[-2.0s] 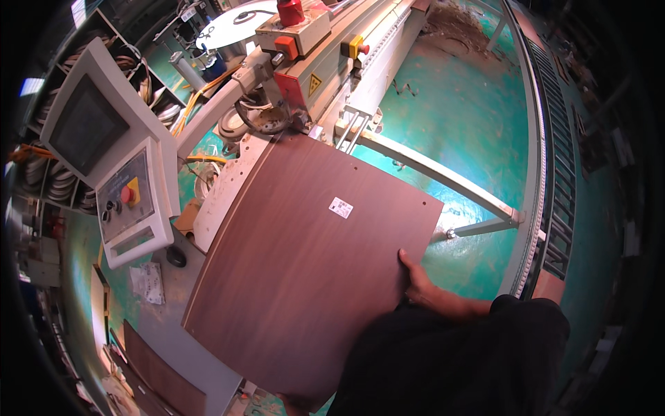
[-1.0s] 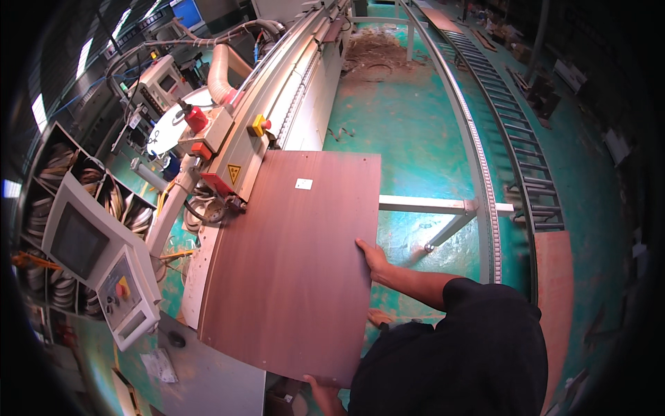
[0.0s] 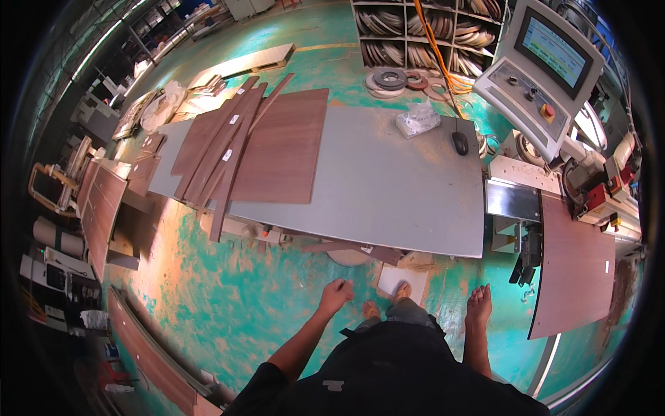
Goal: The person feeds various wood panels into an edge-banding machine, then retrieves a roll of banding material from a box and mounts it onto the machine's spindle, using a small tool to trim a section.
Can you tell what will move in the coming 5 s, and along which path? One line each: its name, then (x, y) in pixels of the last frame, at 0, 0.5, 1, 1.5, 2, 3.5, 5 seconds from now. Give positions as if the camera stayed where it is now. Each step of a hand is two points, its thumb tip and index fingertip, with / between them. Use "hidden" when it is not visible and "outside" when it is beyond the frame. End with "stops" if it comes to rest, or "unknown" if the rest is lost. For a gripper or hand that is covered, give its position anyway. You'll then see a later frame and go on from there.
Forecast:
narrow brown wood strip: (236, 154) (241, 136) (237, 139) (255, 99) (428, 158) (497, 189) (495, 187)
left hand: (350, 281)/(349, 290) (237, 215)/(223, 215) (226, 208)/(241, 220) (230, 196)/(254, 216) (301, 212)/(296, 195) (388, 181)/(382, 153) (393, 183)/(379, 163)
right hand: (490, 285)/(481, 287) (465, 232)/(461, 234) (419, 214)/(417, 217) (374, 173)/(373, 176) (484, 164)/(473, 150) (507, 190)/(499, 204) (505, 187)/(496, 199)

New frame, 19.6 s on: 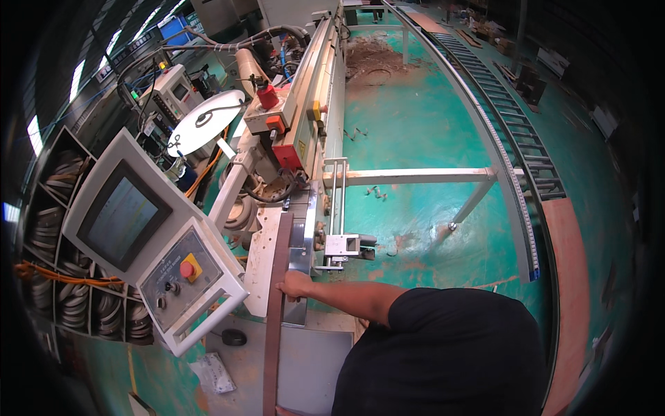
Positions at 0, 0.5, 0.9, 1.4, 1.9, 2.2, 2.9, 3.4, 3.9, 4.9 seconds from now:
narrow brown wood strip: (275, 307) (267, 325) (270, 328) (265, 322) (273, 281) (276, 273) (273, 283) (281, 243) (288, 215) (278, 237)
left hand: (278, 409)/outside (282, 411)/outside (285, 407)/outside outside (279, 407)/(274, 414) (277, 406)/outside (278, 402)/(273, 406) (280, 364)/(276, 373) (279, 327)/(272, 330) outside
right hand: (277, 286)/(290, 299) (280, 286)/(293, 294) (284, 277)/(295, 281) (281, 277)/(293, 284) (281, 268)/(293, 277) (281, 267)/(293, 276) (283, 258)/(297, 269) (287, 224)/(298, 225) (346, 280)/(353, 287) (319, 323)/(333, 322)

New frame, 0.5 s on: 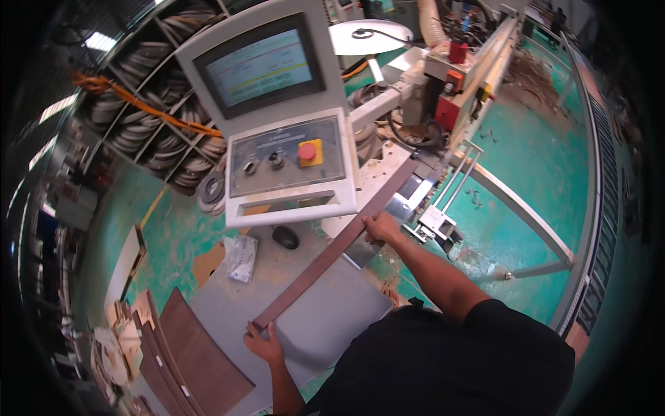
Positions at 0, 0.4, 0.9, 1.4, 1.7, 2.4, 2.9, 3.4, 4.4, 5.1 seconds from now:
narrow brown wood strip: (338, 248) (335, 251) (338, 243) (373, 213) (381, 207) (372, 214) (400, 185) (423, 166) (405, 178) hidden
left hand: (271, 325)/(249, 324) (277, 323)/(254, 321) (268, 330)/(256, 324) (272, 319)/(261, 322) (271, 317)/(259, 323) (276, 315)/(267, 315) (308, 285)/(297, 289) (335, 252)/(326, 252) (273, 337)/(267, 338) (200, 388)/(191, 391)
right hand: (364, 219)/(369, 234) (371, 214)/(377, 224) (371, 213)/(375, 225) (376, 205)/(381, 220) (377, 203)/(382, 219) (385, 198)/(389, 215) (406, 171)/(413, 179) (422, 255)/(421, 265) (374, 275)/(385, 283) (318, 327)/(330, 329)

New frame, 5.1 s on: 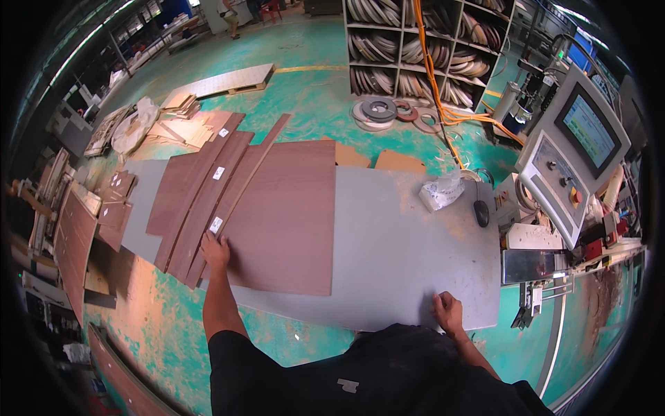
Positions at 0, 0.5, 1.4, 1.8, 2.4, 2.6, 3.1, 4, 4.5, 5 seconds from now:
narrow brown wood strip: (234, 192) (254, 188) (542, 301) (505, 298) (506, 265) (510, 261) (519, 257) (547, 255) (562, 257) (564, 258)
left hand: (223, 237)/(208, 230) (235, 242)/(237, 252) (375, 299)/(369, 298) (384, 287)/(382, 274) (405, 266)/(405, 253) (411, 259)/(413, 244) (402, 258)/(403, 240) (447, 262)/(443, 246) (477, 262)/(479, 234) (506, 261)/(514, 233)
right hand: (437, 296)/(438, 305) (437, 297)/(438, 305) (545, 297)/(537, 275) (513, 281)/(501, 285) (510, 257)/(500, 269) (516, 254)/(505, 266) (517, 255)/(509, 269) (538, 256)/(531, 267) (551, 255)/(546, 263) (525, 311)/(517, 318)

